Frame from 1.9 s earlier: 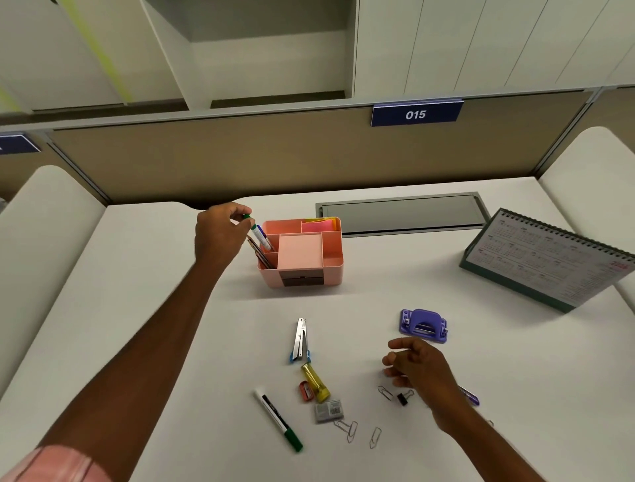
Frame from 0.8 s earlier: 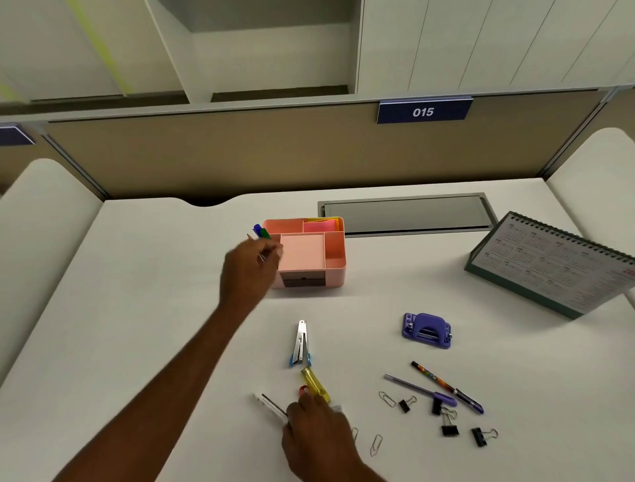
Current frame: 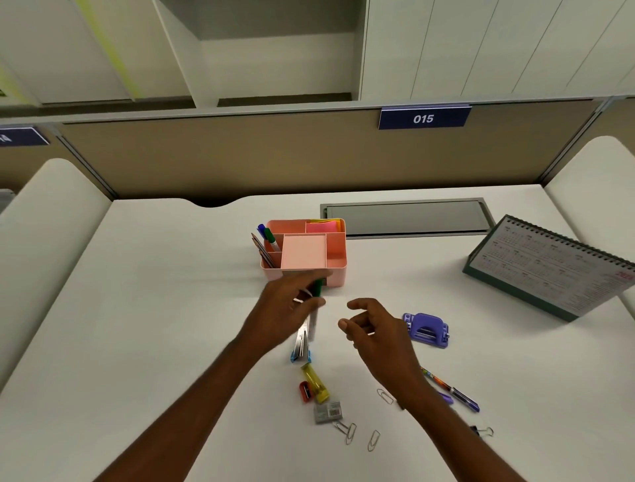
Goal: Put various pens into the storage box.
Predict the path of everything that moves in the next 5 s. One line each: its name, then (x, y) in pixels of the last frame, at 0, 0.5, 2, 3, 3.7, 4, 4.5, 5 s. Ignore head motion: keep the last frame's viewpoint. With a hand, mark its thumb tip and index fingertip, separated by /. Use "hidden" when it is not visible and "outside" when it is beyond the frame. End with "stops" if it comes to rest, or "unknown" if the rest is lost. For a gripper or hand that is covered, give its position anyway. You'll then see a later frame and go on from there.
white marker with green cap: (315, 306) (262, 234) hidden (268, 240) stops
multicolored patterned pen: (446, 387) (446, 387) (420, 367) (405, 325) (374, 301) (338, 238) stops
purple pen: (443, 398) (443, 398) (443, 398) (443, 398) (443, 398) (418, 385) (417, 380) (419, 375)
left hand: (321, 300)/(326, 268) (245, 213)/(243, 208) (280, 241)/(278, 236) (375, 328)/(380, 332) (342, 287)/(337, 283) (319, 223)/(316, 213) (333, 220)/(328, 212) (332, 222)/(327, 218)
right hand: (344, 321)/(350, 306) (356, 353)/(356, 347) (425, 372)/(425, 365) (417, 330)/(417, 322) (394, 344)/(396, 331) (405, 382)/(405, 376) (420, 414)/(411, 398) (420, 409)/(412, 394)

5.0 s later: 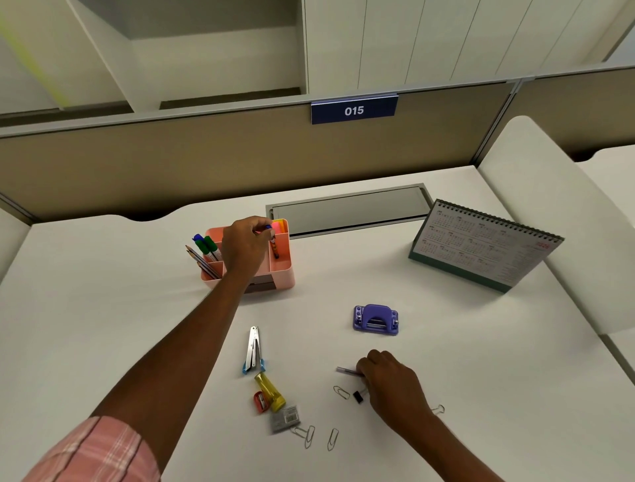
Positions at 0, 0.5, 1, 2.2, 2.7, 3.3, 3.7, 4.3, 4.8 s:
purple pen: (351, 373) (351, 372) (355, 360) (337, 344) (318, 323) (266, 227) (280, 236) (284, 241) (285, 242)
left hand: (270, 224)/(266, 220) (270, 224)/(264, 219) (278, 237)/(268, 226) (326, 348)/(335, 339) (298, 305)/(298, 297) (258, 213)/(257, 208) (279, 222)/(277, 217) (284, 223)/(285, 218) (289, 223)/(281, 212)
right hand: (376, 398)/(366, 386) (376, 403)/(365, 387) (366, 373)/(360, 367) (346, 345)/(342, 335) (339, 340)/(337, 338) (360, 375)/(354, 377) (363, 374)/(357, 377) (360, 369)/(354, 370) (361, 367)/(356, 369)

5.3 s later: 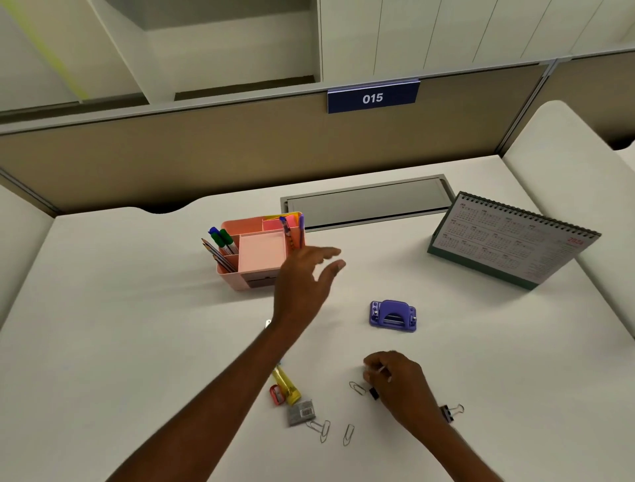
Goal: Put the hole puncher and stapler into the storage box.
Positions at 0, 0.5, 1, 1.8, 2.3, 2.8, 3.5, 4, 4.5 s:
purple hole puncher: (393, 315) (392, 313) (367, 287) (293, 240) (294, 250) stops
silver and blue stapler: (269, 324) (269, 324) (269, 324) (269, 324) (269, 324) (269, 324) (269, 324) (264, 349) (276, 276)
left hand: (341, 262)/(336, 251) (383, 325)/(379, 306) (357, 285)/(353, 281) (282, 241)/(280, 227) (300, 266)/(294, 244) (297, 268)/(296, 253) (301, 265)/(295, 240) (274, 265)/(285, 246) (259, 255)/(266, 253)
right hand: (367, 371)/(366, 360) (401, 334)/(406, 310) (365, 305)/(374, 271) (299, 254)/(296, 225) (298, 263)/(292, 238) (302, 263)/(291, 241) (301, 293)/(301, 282) (278, 357)/(259, 349) (277, 291)/(270, 257)

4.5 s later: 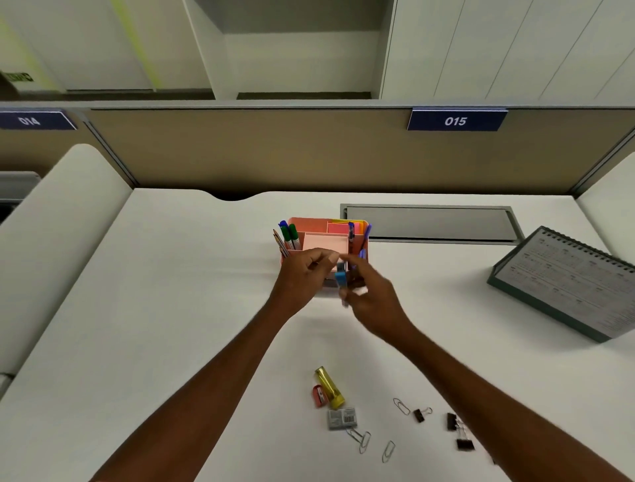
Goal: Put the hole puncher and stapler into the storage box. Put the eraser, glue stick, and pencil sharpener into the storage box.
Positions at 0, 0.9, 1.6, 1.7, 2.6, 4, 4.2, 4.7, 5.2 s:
silver and blue stapler: (341, 277) (320, 209) (323, 225) stops
grey wrapped eraser: (342, 418) (342, 418) (342, 418) (342, 418) (342, 418) (376, 365) (368, 340) (328, 256) (310, 207)
left hand: (330, 255)/(335, 253) (304, 196)/(311, 211) (314, 191)/(322, 226) (314, 190)/(320, 225) (323, 194)/(321, 225) (371, 363)/(374, 353) (377, 344)/(377, 334) (330, 248)/(333, 241) (312, 212)/(312, 203)
right hand: (341, 292)/(341, 258) (310, 223)/(312, 207) (330, 220)/(326, 202) (337, 213)/(336, 196) (391, 298)/(391, 283) (372, 373)/(377, 358) (381, 351)/(377, 330) (379, 346)/(377, 334) (384, 353)/(379, 348)

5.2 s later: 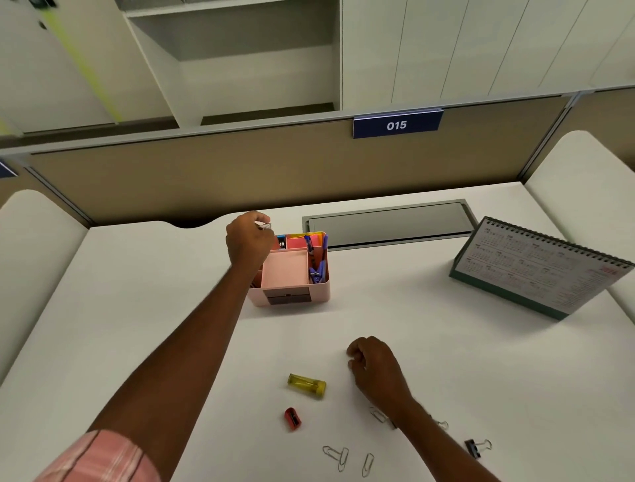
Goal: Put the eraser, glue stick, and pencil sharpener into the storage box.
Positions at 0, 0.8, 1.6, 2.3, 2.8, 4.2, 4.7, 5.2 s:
yellow glue stick: (307, 385) (307, 385) (307, 385) (313, 382) (317, 380) (269, 265) (269, 265) (280, 266)
left hand: (266, 231)/(265, 221) (269, 232)/(268, 227) (275, 240)/(270, 246) (344, 367)/(304, 345) (335, 394)/(307, 353) (260, 296)/(261, 272) (251, 288)/(252, 271) (280, 314)/(277, 301)
right hand: (355, 362)/(350, 358) (355, 363)/(350, 355) (356, 362)/(350, 355) (352, 364)/(350, 354) (338, 370)/(336, 362) (261, 277)/(267, 255) (262, 277)/(269, 237) (294, 286)/(302, 253)

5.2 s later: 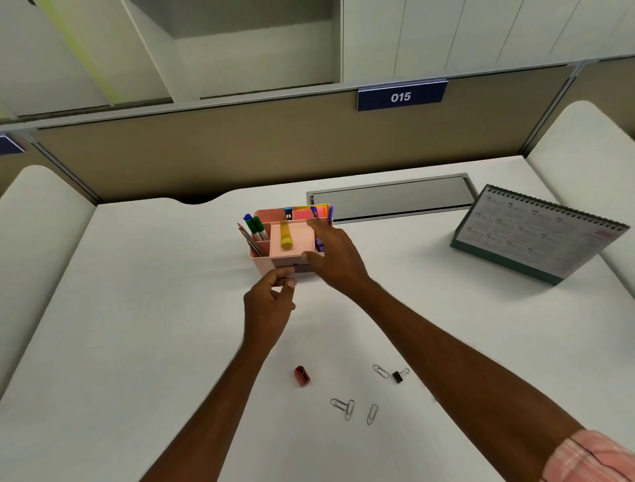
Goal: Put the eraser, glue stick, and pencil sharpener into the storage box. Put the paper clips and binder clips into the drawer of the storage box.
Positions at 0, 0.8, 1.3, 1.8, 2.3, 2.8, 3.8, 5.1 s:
red pencil sharpener: (302, 376) (302, 376) (303, 370) (305, 363) (294, 281) (294, 229) (287, 228) (285, 226)
left hand: (290, 279)/(287, 269) (398, 400)/(400, 383) (327, 391)/(312, 361) (308, 372)/(303, 354) (295, 281)/(291, 269) (276, 261)/(272, 252) (276, 232)/(268, 230) (276, 264)/(274, 260)
right hand: (303, 254)/(310, 223) (428, 401)/(423, 377) (406, 415)/(402, 390) (328, 377)/(315, 352) (303, 285)/(297, 277) (294, 233)/(292, 218) (286, 233)/(288, 220) (312, 248)/(312, 237)

